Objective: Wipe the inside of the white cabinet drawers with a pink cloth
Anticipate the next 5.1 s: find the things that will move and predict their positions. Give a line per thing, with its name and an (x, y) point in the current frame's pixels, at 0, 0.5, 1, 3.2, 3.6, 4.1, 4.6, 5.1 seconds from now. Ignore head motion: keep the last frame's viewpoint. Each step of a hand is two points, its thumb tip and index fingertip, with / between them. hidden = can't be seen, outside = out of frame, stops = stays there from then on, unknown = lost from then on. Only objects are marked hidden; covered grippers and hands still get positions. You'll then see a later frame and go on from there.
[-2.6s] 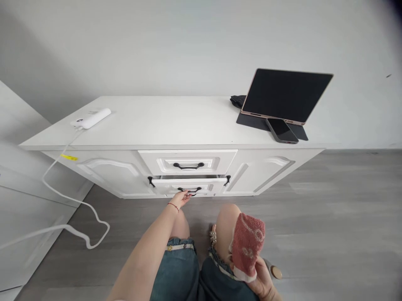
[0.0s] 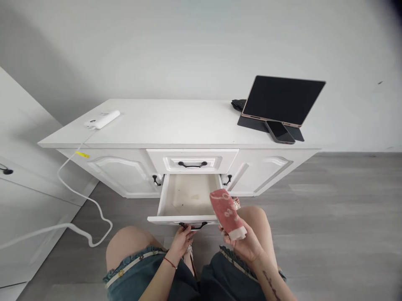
pink cloth: (227, 213) (208, 194) (189, 202) (198, 194) (200, 195) (202, 197) (198, 198) (218, 210)
white drawer with black handle: (190, 205) (190, 204) (191, 204) (193, 204) (193, 204) (192, 205) (192, 200) (192, 195)
right hand: (233, 217)/(225, 219) (207, 194)/(207, 194) (195, 207)/(190, 200) (205, 195)/(200, 195) (200, 175)/(199, 173) (209, 199)/(202, 196) (212, 205)/(200, 196) (229, 212)/(219, 208)

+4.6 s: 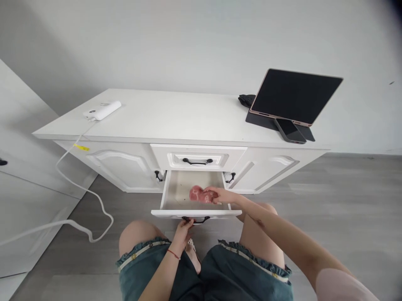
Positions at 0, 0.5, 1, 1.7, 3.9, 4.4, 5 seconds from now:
pink cloth: (202, 195) (221, 208) (216, 206) (218, 206) (181, 207) (217, 205) (219, 201)
right hand: (216, 202)/(204, 194) (233, 210)/(223, 206) (225, 208)/(217, 206) (225, 208)/(218, 207) (230, 194)/(225, 194) (231, 193)/(226, 193) (234, 191)/(226, 194)

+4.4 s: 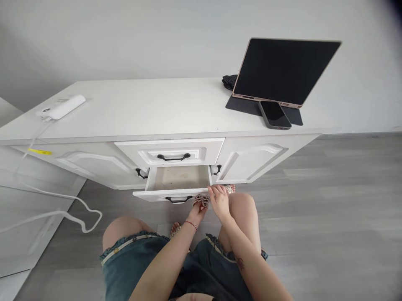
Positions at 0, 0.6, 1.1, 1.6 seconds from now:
pink cloth: (202, 200) (200, 197) (152, 200) (136, 219)
left hand: (205, 200)/(201, 197) (196, 198)/(196, 190) (149, 203)/(153, 194) (127, 226)/(127, 215)
right hand: (211, 188)/(207, 188) (213, 186)/(207, 190) (209, 189)/(207, 190) (185, 210)/(182, 202)

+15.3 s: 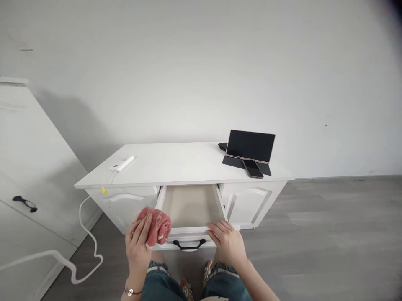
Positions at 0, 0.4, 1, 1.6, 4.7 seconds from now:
pink cloth: (156, 226) (158, 239) (160, 243) (166, 240) hidden
left hand: (151, 232)/(152, 219) (160, 248)/(163, 234) (163, 248)/(163, 236) (169, 243)/(163, 234) unknown
right hand: (211, 231)/(209, 228) (214, 229)/(210, 228) (215, 227)/(212, 229) (236, 225)/(232, 225) (239, 215)/(234, 221)

